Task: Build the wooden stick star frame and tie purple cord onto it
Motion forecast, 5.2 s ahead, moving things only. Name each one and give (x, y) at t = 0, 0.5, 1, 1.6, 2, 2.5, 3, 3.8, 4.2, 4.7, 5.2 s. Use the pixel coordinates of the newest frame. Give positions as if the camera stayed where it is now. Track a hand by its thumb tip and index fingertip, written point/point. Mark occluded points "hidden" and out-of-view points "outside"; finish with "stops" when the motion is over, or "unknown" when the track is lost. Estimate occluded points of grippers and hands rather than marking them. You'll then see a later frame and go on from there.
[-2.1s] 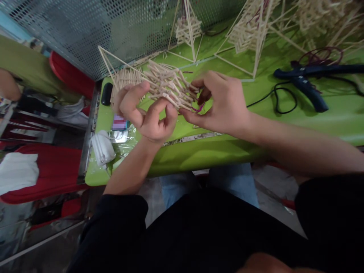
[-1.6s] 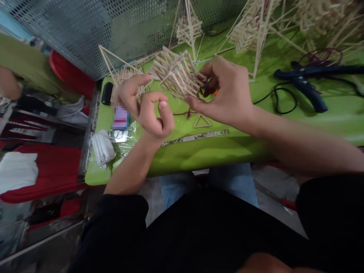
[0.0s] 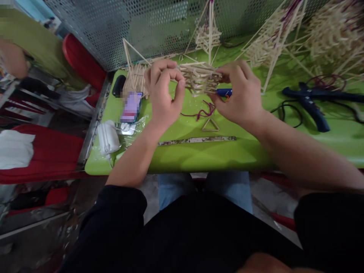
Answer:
layered wooden stick star frame: (198, 78) (201, 83) (204, 73) (201, 73) (198, 77) (201, 76) (204, 71) (208, 67) (210, 63) (204, 65) (205, 65)
left hand: (187, 81)/(177, 84) (168, 69)/(174, 75) (163, 59)/(165, 74) (187, 76)/(181, 82) (185, 74)/(180, 83) (180, 74)/(172, 88) (182, 93)/(180, 84) (194, 86)/(185, 90) (186, 79)/(185, 77) (187, 79)/(191, 77) (189, 83)/(189, 83)
right hand: (208, 98)/(211, 75) (208, 99)/(209, 78) (212, 90)/(216, 72) (205, 90)/(219, 76) (205, 95)/(215, 78) (208, 94)/(216, 78) (211, 77)/(221, 78) (216, 71)/(220, 80) (222, 67)/(221, 78) (216, 72)/(213, 82) (218, 71)/(212, 82)

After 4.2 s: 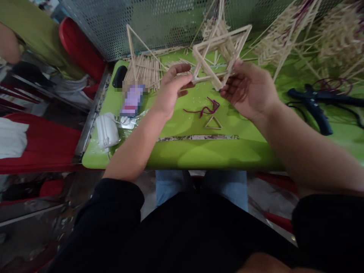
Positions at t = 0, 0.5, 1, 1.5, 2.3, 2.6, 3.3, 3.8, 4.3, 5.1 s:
layered wooden stick star frame: (220, 56) (214, 57) (215, 58) (216, 54) (232, 38) (230, 41) (219, 56) (217, 55) (215, 61) (228, 47)
left hand: (193, 72)/(191, 71) (195, 72)/(198, 71) (196, 77)/(196, 77) (191, 75)/(197, 72) (200, 73)/(188, 72) (187, 67)/(184, 74) (203, 78)/(190, 83) (201, 73)/(201, 91) (197, 75)/(195, 82) (188, 66)/(186, 84)
right hand: (232, 61)/(229, 73) (227, 65)/(221, 77) (229, 65)/(220, 77) (233, 64)/(223, 73) (248, 51)/(236, 59) (243, 51)/(241, 66) (225, 68)/(235, 70) (213, 87)/(228, 77) (209, 96)/(229, 86) (230, 68)/(241, 76)

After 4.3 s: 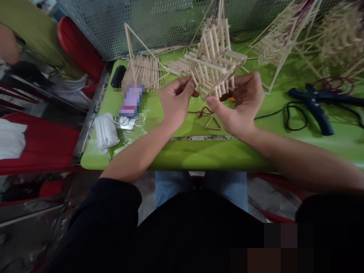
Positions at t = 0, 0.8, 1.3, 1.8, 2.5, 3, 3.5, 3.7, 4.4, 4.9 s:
layered wooden stick star frame: (214, 61) (228, 46) (239, 35) (230, 43) (219, 53) (225, 44) (232, 38) (232, 38) (232, 41) (223, 46)
left hand: (196, 75)/(194, 82) (186, 66)/(185, 84) (189, 70)/(185, 84) (203, 81)/(199, 86) (202, 74)/(199, 82) (194, 72)/(191, 82) (173, 62)/(175, 77) (146, 59)/(160, 76) (115, 74)/(131, 78) (152, 47)/(154, 66)
right hand: (208, 97)/(229, 86) (229, 68)/(241, 76) (247, 54)/(243, 69) unknown

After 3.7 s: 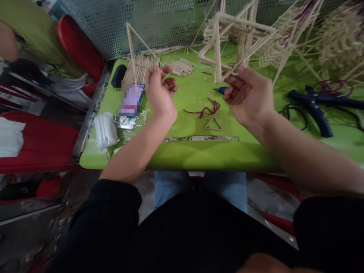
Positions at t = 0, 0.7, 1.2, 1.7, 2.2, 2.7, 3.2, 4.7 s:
layered wooden stick star frame: (234, 39) (234, 42) (225, 47) (222, 51) (223, 50) (229, 43) (269, 25) (239, 37)
left hand: (147, 59)/(162, 76) (116, 73)/(132, 77) (154, 47)/(155, 66) (190, 70)/(188, 72) (186, 74)/(181, 76) (169, 48)/(169, 67) (123, 62)/(137, 69) unknown
right hand: (242, 56)/(236, 70) (243, 55)/(237, 72) (246, 50)/(233, 76) (237, 61)/(230, 77) (234, 65)/(234, 75) (237, 61)/(236, 73) (273, 37)/(263, 53) (245, 55)/(244, 66)

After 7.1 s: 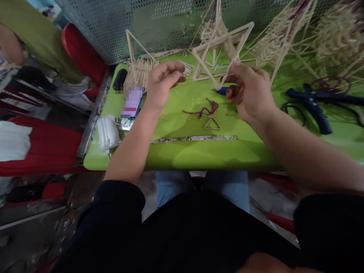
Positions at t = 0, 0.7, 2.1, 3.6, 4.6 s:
right hand: (231, 62)/(234, 74) (230, 65)/(230, 74) (229, 62)/(231, 75) (240, 58)/(234, 69) (239, 59)/(235, 68)

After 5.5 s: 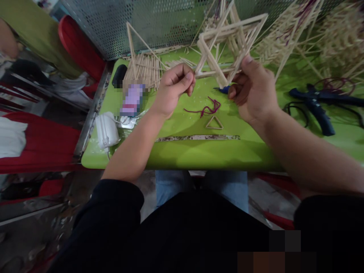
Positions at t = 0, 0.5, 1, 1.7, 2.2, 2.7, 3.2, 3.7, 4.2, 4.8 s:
layered wooden stick star frame: (229, 45) (226, 45) (218, 51) (228, 62) (231, 66) (224, 62) (208, 52) (188, 44) (194, 44) (231, 51)
left hand: (190, 67)/(187, 82) (184, 59)/(182, 61) (204, 83)/(198, 72) (214, 94)/(203, 74) (216, 101)/(206, 79) (215, 90)/(201, 75) (199, 80)/(190, 73) (188, 70)/(180, 70) (192, 73)/(185, 68) (204, 79)/(198, 67)
right hand: (241, 56)/(240, 66) (237, 61)/(237, 71) (232, 64)/(237, 64) (214, 87)/(215, 81) (212, 85)/(218, 97) (228, 76)/(230, 88) (256, 52)/(251, 73) (218, 79)/(223, 80) (228, 73)/(227, 76) (232, 70)/(227, 66)

